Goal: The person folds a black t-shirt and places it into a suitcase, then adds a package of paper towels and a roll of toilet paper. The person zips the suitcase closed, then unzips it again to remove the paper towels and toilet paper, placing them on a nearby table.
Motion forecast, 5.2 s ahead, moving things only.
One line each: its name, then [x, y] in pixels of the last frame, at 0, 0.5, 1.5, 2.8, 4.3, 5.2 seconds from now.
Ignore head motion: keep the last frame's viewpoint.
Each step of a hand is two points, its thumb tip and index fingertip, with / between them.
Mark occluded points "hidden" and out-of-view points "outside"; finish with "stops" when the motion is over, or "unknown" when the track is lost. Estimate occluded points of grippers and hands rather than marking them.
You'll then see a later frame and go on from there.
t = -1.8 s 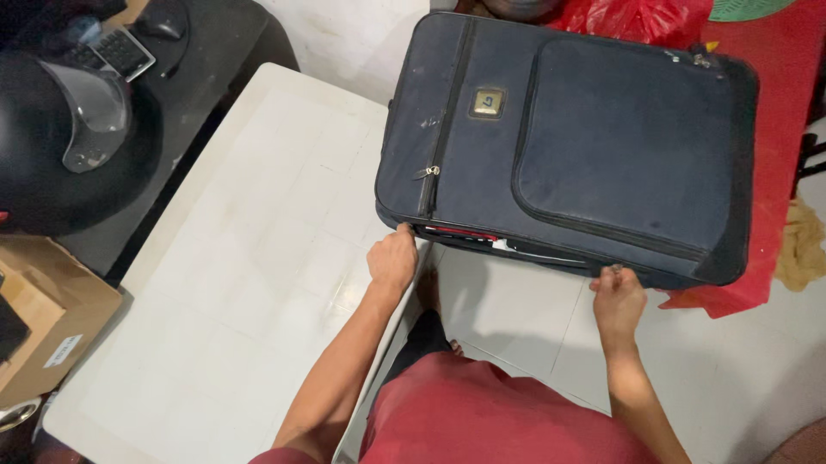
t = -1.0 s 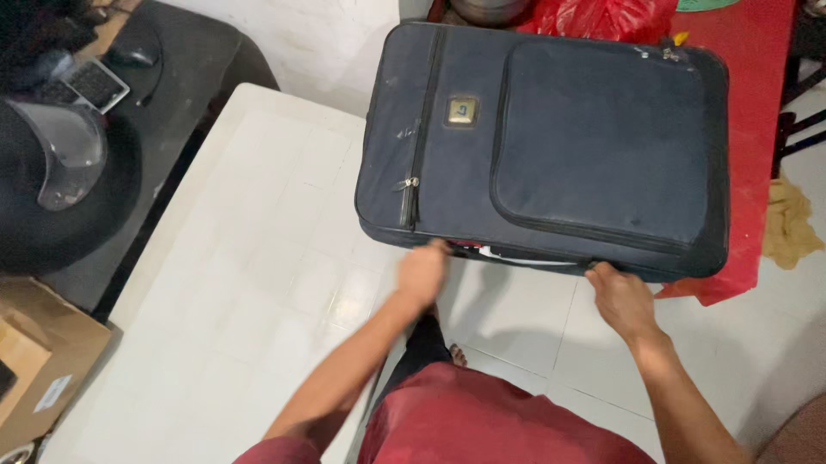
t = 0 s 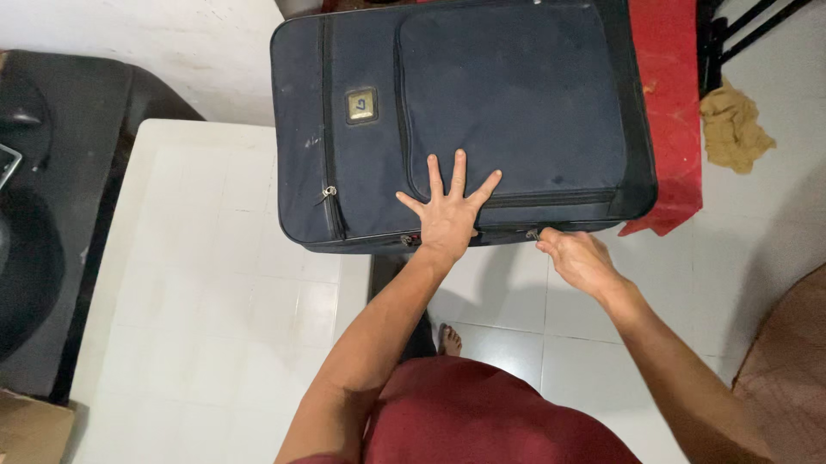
dark navy suitcase: [465, 122] [465, 122] [465, 122] [470, 123] [465, 133] [462, 142]
left hand: [472, 236]/[498, 175] [441, 217]/[495, 175] [433, 216]/[484, 185] [296, 208]/[295, 211] [290, 257]/[323, 235] [280, 227]/[290, 210]
right hand: [538, 244]/[547, 251] [484, 246]/[488, 244] [465, 250]/[472, 251] [474, 245]/[467, 240] [472, 260]/[473, 256] [451, 276]/[440, 258]

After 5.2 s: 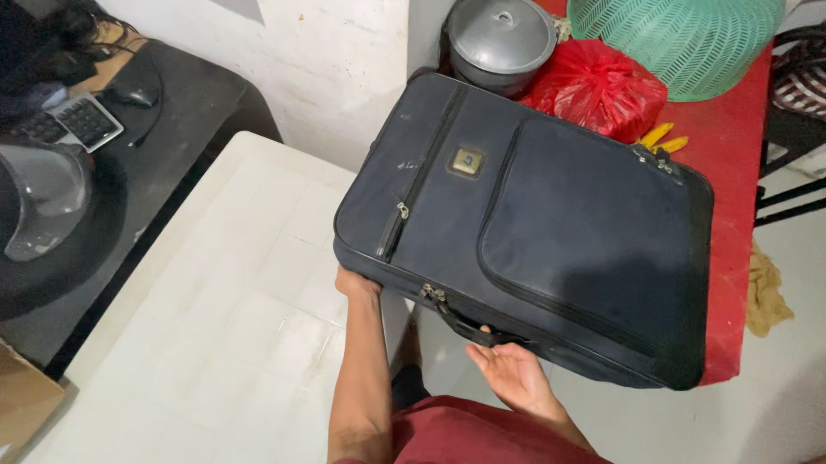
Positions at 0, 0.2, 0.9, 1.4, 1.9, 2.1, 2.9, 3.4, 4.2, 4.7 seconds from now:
dark navy suitcase: [532, 226] [531, 226] [516, 254] [522, 246] [545, 239] [536, 231] [548, 212] stops
left hand: [337, 250]/[349, 237] [333, 257]/[354, 240] [373, 212]/[388, 218] [394, 189]/[406, 195] [419, 181]/[428, 189] [405, 189]/[413, 196] [552, 193]/[552, 150] [491, 216]/[488, 176] [483, 378]/[474, 350] [438, 447]/[422, 413]
right hand: [498, 348]/[490, 327] [498, 351]/[494, 349] [698, 258]/[688, 278] [710, 222]/[681, 239] [698, 214]/[679, 226] [698, 215]/[682, 226] [578, 181]/[605, 151] [618, 255]/[647, 225] [544, 362]/[547, 336] [501, 328]/[509, 293]

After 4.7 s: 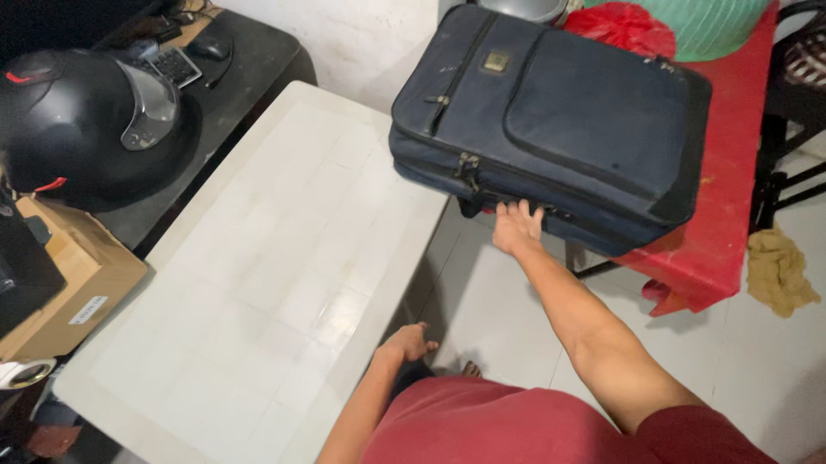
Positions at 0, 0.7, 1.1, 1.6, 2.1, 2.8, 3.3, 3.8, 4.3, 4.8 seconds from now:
left hand: [435, 344]/[423, 322] [429, 320]/[429, 296] [441, 335]/[440, 312] [510, 423]/[501, 409] outside outside outside [539, 416]/[537, 411] [461, 212]/[465, 190] [452, 188]/[443, 177]
right hand: [497, 237]/[506, 209] [502, 234]/[509, 220] [490, 251]/[508, 220] [497, 377]/[491, 372] outside outside [517, 451]/outside [531, 394]/[520, 394] [532, 241]/[533, 224] [464, 186]/[466, 191]

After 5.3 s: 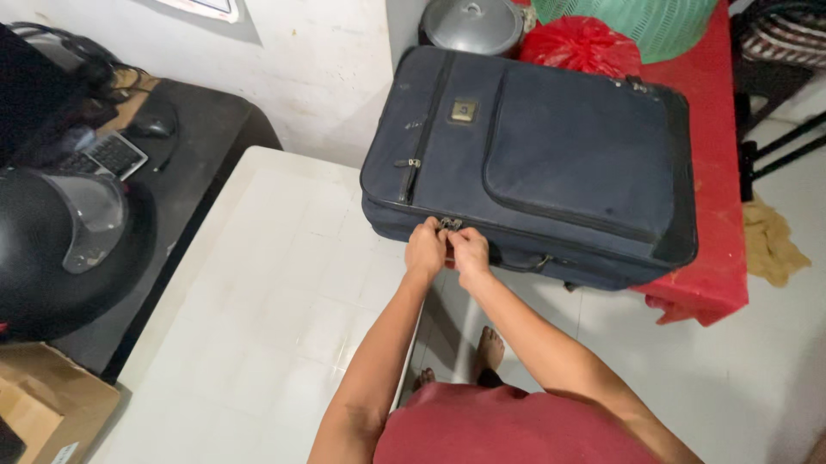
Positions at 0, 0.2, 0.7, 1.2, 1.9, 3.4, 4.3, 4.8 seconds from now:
left hand: [443, 228]/[437, 228] [443, 232]/[438, 235] [445, 231]/[438, 239] [445, 230]/[438, 237] [426, 188]/[418, 179] [440, 171]/[426, 178] [444, 184]/[415, 165] [451, 187]/[418, 171]
right hand: [450, 231]/[450, 238] [444, 225]/[444, 236] [460, 229]/[466, 239] [486, 234]/[493, 244] [487, 235]/[495, 247] [479, 239]/[486, 245] stops

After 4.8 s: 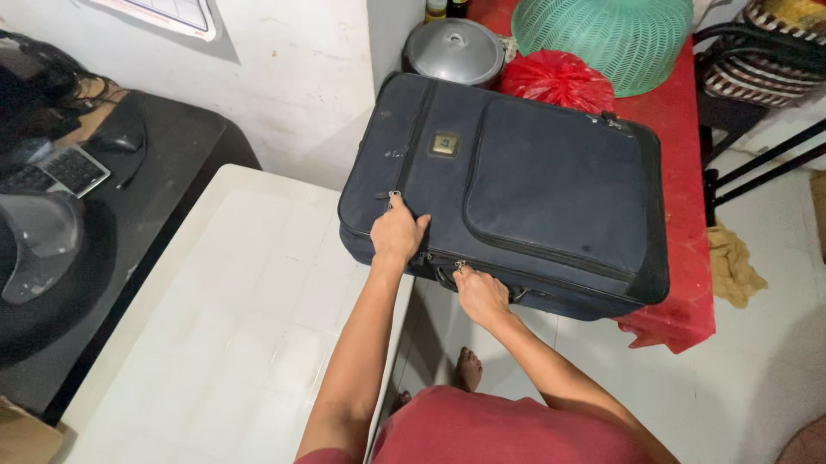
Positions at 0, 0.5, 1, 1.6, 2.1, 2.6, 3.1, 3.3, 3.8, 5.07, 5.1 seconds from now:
left hand: [428, 219]/[396, 201] [417, 230]/[396, 226] [416, 226]/[397, 222] [382, 191]/[383, 187] [376, 246]/[371, 238] [434, 251]/[423, 257] [420, 252]/[413, 252] [392, 246]/[383, 248] [347, 209]/[342, 212] [373, 124]/[365, 126] [372, 127]/[364, 130]
right hand: [458, 273]/[464, 277] [457, 273]/[464, 276] [456, 269]/[463, 271] [458, 266]/[467, 274] [457, 264]/[465, 271] [460, 268]/[468, 274] [479, 268]/[486, 277] [520, 278]/[521, 284] [673, 291]/[672, 298] [653, 163]/[658, 172] [651, 163]/[656, 172]

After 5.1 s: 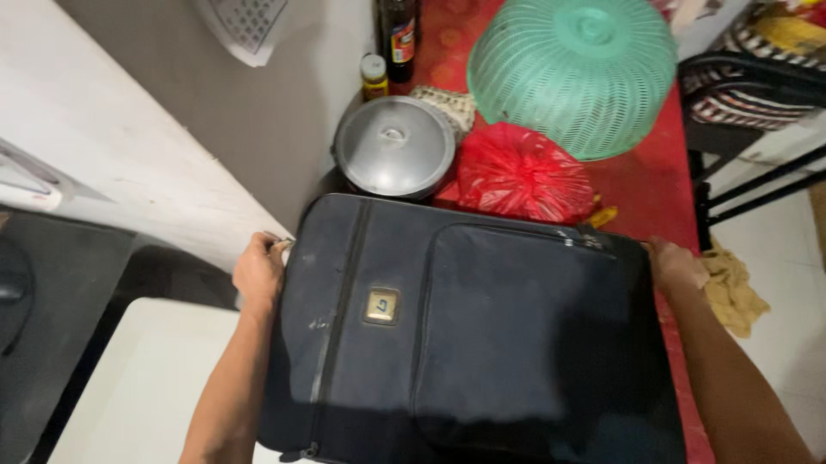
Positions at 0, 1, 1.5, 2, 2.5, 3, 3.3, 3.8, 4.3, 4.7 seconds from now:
dark navy suitcase: [470, 333] outside [468, 363] [470, 325] [457, 380] [458, 314] [457, 320] [466, 352] [466, 348] [475, 316]
white toilet paper roll: hidden [582, 405] [582, 405] [582, 405] [582, 408] [586, 384] [580, 376] [593, 412] stops
left hand: [280, 243]/[272, 245] [188, 267]/[186, 258] [297, 59]/[248, 46] [342, 15]/outside [421, 260]/[404, 215] [432, 163]/[415, 81] [431, 164]/[418, 91] [398, 212]/[374, 155] [364, 191]/[315, 148] [404, 136]/[381, 37]
right hand: [643, 243]/[650, 247] outside [762, 230]/outside [583, 356]/[609, 318] [581, 372]/[612, 332] [590, 359]/[617, 331] [587, 355]/[604, 332] [647, 304]/[711, 286] [688, 230]/[795, 201] [604, 297]/[646, 259]

